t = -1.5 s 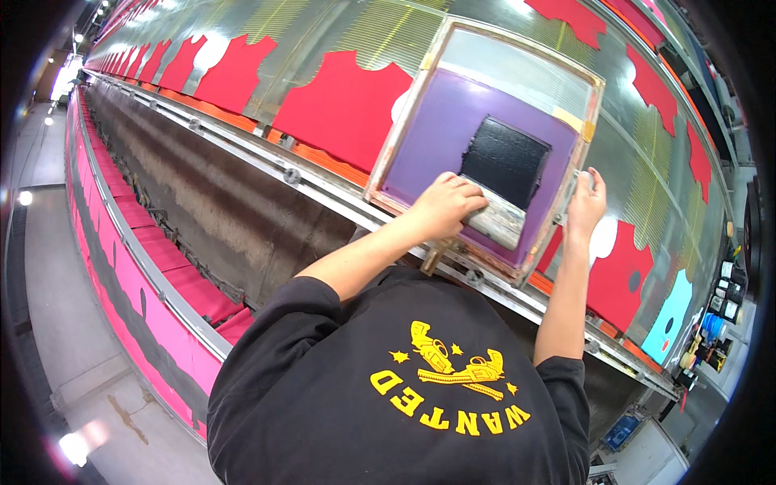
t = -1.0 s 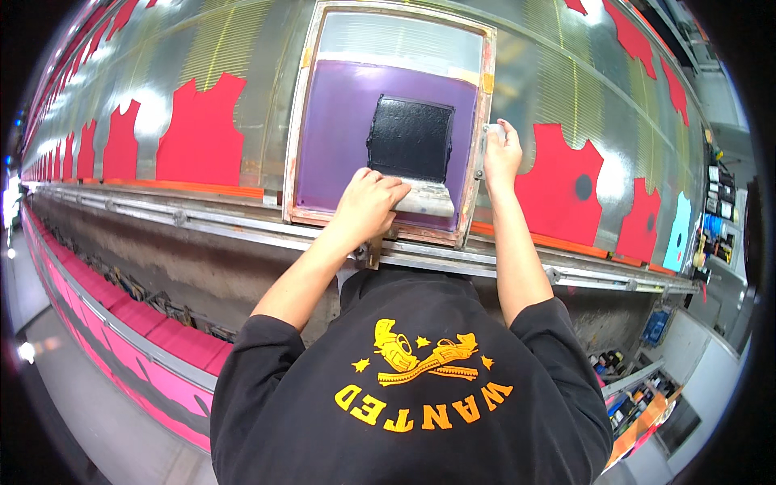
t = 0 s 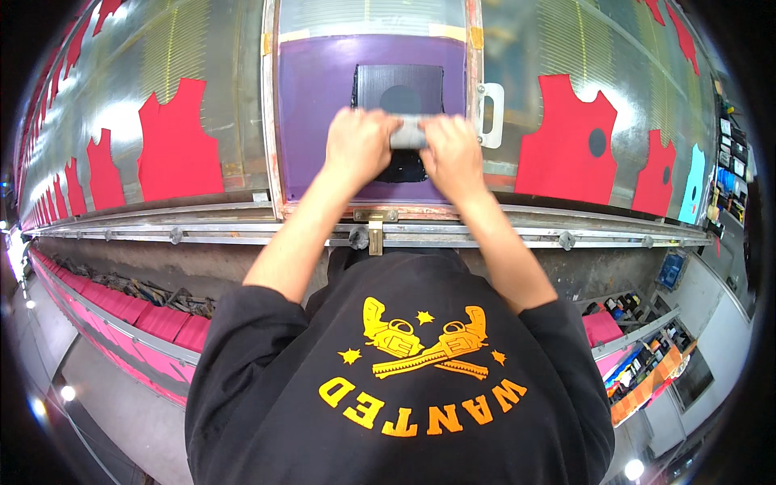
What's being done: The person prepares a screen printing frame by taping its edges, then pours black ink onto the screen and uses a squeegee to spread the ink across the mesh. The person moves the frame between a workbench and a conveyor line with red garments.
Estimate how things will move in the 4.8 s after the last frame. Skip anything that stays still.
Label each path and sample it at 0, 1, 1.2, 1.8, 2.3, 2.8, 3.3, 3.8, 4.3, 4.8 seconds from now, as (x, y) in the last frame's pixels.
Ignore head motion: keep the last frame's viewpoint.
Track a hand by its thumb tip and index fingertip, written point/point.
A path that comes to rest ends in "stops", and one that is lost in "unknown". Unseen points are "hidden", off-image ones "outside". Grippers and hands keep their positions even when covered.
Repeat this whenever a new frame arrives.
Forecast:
screen printing frame with purple mesh: (373, 95) (369, 92) (356, 86) (331, 73) (321, 74) (321, 74) (334, 70) (330, 70) (176, 95) (153, 113)
gray squeegee: (403, 131) (405, 170) (391, 169) (357, 167) (368, 45) (355, 140) (368, 118) (347, 158) (180, 173) (147, 174)
left hand: (380, 133)/(394, 122) (382, 191)/(398, 158) (363, 192)/(378, 160) (327, 181)/(344, 152) (341, 53)/(346, 42) (332, 149)/(349, 130) (336, 129)/(348, 112) (330, 188)/(342, 154) (172, 192)/(172, 169) (140, 192)/(137, 168)
right hand: (424, 145)/(422, 125) (503, 68)/(505, 60) (498, 62)/(502, 55) (457, 67)/(468, 56) (452, 54)/(479, 41) (376, 159)/(375, 133) (460, 68)/(462, 72) (474, 42)/(483, 36) (250, 54)/(269, 41) (204, 82)/(222, 64)

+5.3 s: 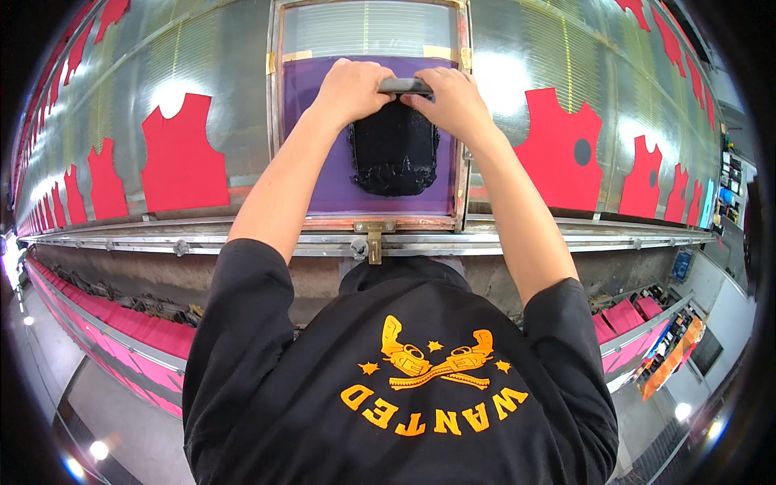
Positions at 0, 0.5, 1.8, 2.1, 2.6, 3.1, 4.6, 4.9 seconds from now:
screen printing frame with purple mesh: (370, 109) (370, 109) (287, 108) (203, 125) (203, 130) (189, 135) (147, 146) (115, 159)
gray squeegee: (399, 87) (395, 171) (305, 180) (208, 189) (198, 124) (202, 125) (160, 192) (125, 198)
left hand: (393, 97)/(390, 89) (380, 180)/(391, 164) (290, 203)/(298, 176) (203, 207)/(205, 188) (190, 135)/(191, 123) (197, 134)/(200, 124) (159, 210)/(156, 189) (123, 210)/(121, 197)
right hand: (413, 93)/(423, 79) (418, 174)/(428, 153) (395, 80)/(406, 68) (270, 106)/(283, 93) (265, 112)/(283, 96) (208, 136)/(208, 120) (194, 106)/(210, 92) (143, 140)/(151, 128)

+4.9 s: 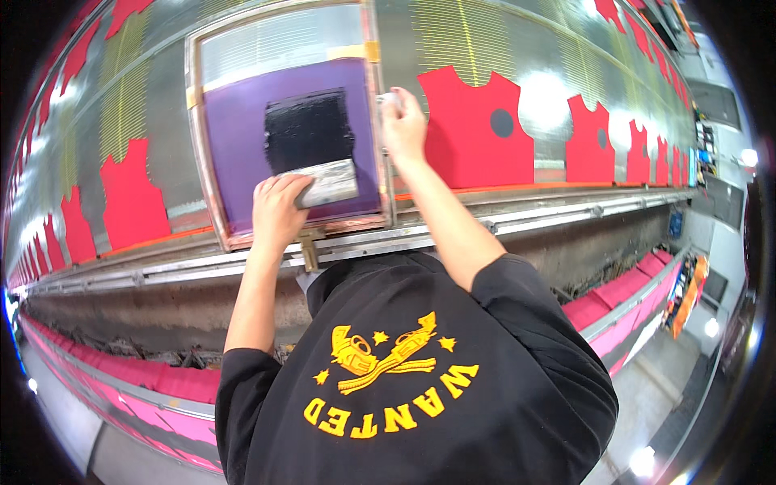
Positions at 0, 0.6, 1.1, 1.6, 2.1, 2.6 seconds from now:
screen printing frame with purple mesh: (291, 119) (269, 126) (269, 126) (269, 126) (270, 125) (180, 146)
gray squeegee: (318, 184) (298, 105) (295, 144) (298, 174) (292, 138) (206, 202)
left hand: (301, 206)/(309, 181) (285, 120)/(286, 107) (283, 150)/(289, 141) (285, 182)/(291, 168) (283, 159)/(288, 136) (200, 221)/(202, 198)
right hand: (389, 101)/(395, 90) (367, 108)/(384, 98) (311, 155)/(308, 136) (375, 107)/(385, 105) (372, 94)/(376, 96) (264, 101)/(277, 91)

